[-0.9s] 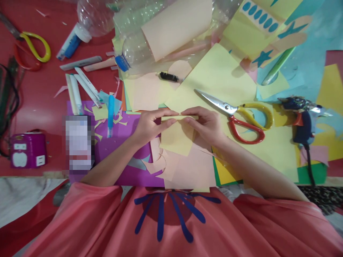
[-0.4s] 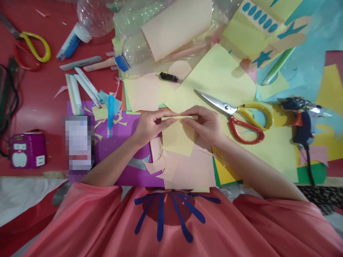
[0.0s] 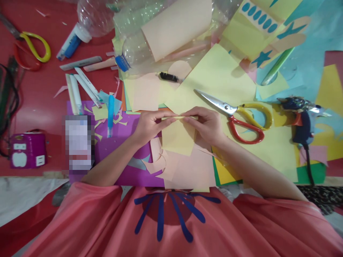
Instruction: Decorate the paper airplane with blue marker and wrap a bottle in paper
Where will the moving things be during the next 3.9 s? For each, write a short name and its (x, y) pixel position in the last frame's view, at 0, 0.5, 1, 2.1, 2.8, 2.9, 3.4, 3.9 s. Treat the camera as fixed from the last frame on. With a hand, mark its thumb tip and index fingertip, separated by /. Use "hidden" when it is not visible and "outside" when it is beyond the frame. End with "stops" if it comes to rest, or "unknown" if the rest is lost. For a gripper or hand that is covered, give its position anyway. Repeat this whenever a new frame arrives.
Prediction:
left hand: (178, 119)/(179, 118) (180, 121)/(180, 119) (175, 115)/(175, 113) (181, 122)/(181, 119) (174, 114)/(175, 112) (176, 116)/(176, 114) (176, 115)/(176, 113) (178, 117)/(179, 115)
right hand: (182, 119)/(180, 120) (181, 120)/(181, 121) (185, 115)/(184, 115) (181, 122)/(180, 123) (185, 114)/(186, 111) (184, 116)/(184, 116) (186, 117)/(184, 117) (185, 118)/(183, 119)

